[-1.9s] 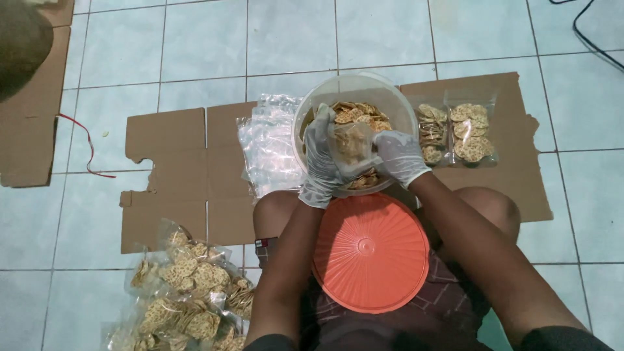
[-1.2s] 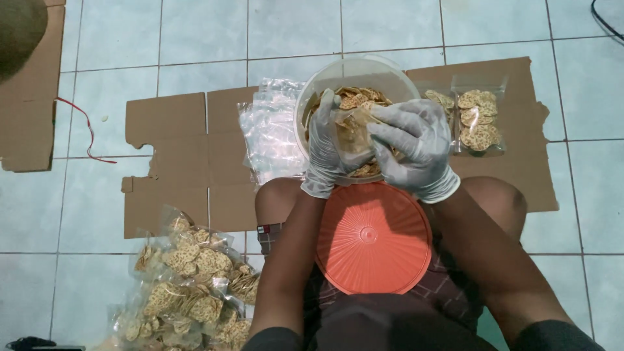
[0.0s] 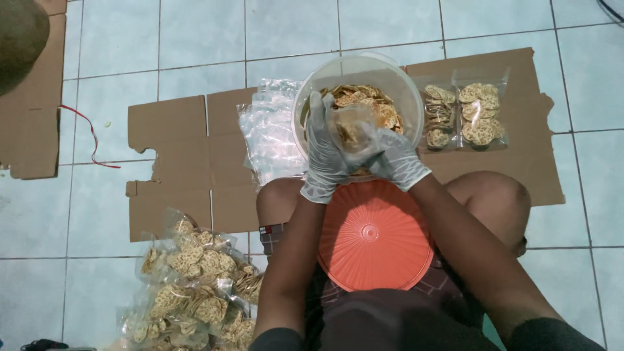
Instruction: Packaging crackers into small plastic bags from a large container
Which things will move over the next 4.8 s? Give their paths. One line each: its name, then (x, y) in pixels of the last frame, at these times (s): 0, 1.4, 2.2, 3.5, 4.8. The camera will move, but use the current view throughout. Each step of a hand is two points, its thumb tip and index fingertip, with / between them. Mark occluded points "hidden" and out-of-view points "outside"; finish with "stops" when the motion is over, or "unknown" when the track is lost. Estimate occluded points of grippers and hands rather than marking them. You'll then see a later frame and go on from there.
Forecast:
left hand: (381, 143)/(319, 92) (344, 115)/(330, 95) (357, 136)/(333, 105) (341, 119)/(320, 95) (360, 140)/(330, 98)
right hand: (360, 149)/(361, 126) (373, 141)/(382, 134) (374, 127)/(374, 120) (358, 151)/(357, 142) (364, 125)/(364, 113)

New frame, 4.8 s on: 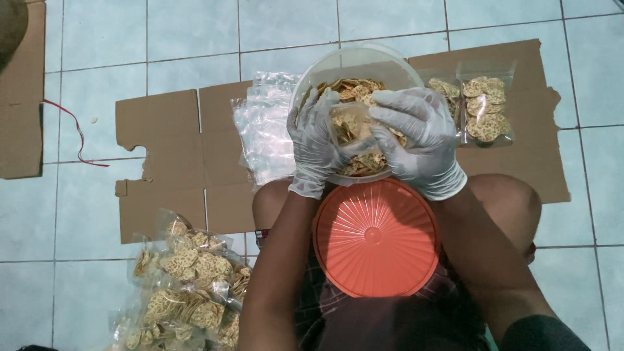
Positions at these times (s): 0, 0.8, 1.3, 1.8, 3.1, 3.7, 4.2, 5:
left hand: (363, 140)/(330, 95) (367, 150)/(334, 95) (371, 157)/(337, 94) (371, 154)/(338, 95) (372, 146)/(339, 90) (367, 136)/(335, 87) (369, 148)/(336, 93) (370, 149)/(337, 94)
right hand: (371, 126)/(371, 113) (375, 136)/(380, 130) (373, 131)/(377, 125) (376, 127)/(379, 113) (410, 117)/(405, 93) (408, 119)/(385, 100) (389, 119)/(386, 119) (384, 117)/(377, 117)

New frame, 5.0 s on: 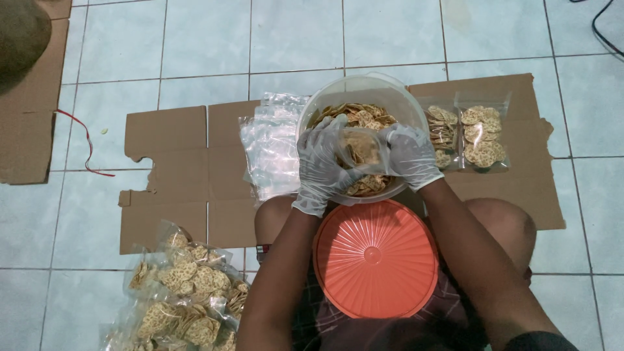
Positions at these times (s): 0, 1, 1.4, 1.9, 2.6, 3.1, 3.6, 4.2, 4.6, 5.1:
golden-brown round cracker: hidden hidden (410, 108) (376, 132) hidden hidden hidden hidden hidden hidden
right hand: (388, 140)/(380, 140) (386, 142)/(384, 144) (416, 123)/(418, 109) (385, 163)/(384, 140) (395, 147)/(391, 127) (390, 145)/(388, 140) (384, 146)/(379, 133) (382, 147)/(381, 144) (383, 146)/(380, 141) (427, 144)/(424, 127)

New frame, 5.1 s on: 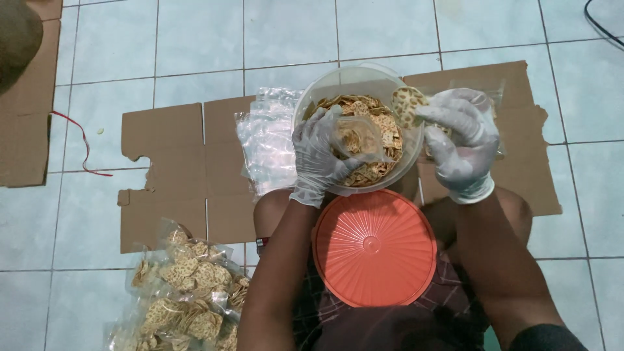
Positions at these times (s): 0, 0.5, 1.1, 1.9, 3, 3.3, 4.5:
large speckled round cracker: (409, 105) (352, 137) hidden hidden hidden hidden hidden
right hand: (420, 128)/(416, 111) (371, 154)/(360, 139) (371, 153)/(361, 142) (365, 153)/(375, 141) (371, 147)/(379, 145) (367, 127)/(366, 121) (396, 137)/(395, 118)

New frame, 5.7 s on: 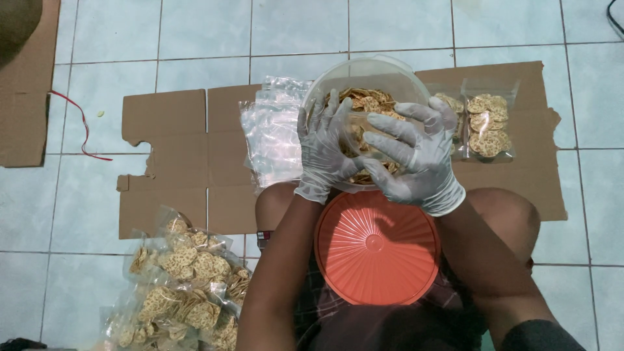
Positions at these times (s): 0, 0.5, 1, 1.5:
left hand: (381, 160)/(349, 98) (384, 158)/(353, 98) (385, 150)/(356, 99) (376, 158)/(356, 112)
right hand: (365, 162)/(364, 140) (397, 130)/(388, 114) (380, 164)/(379, 158) (380, 168)/(374, 159)

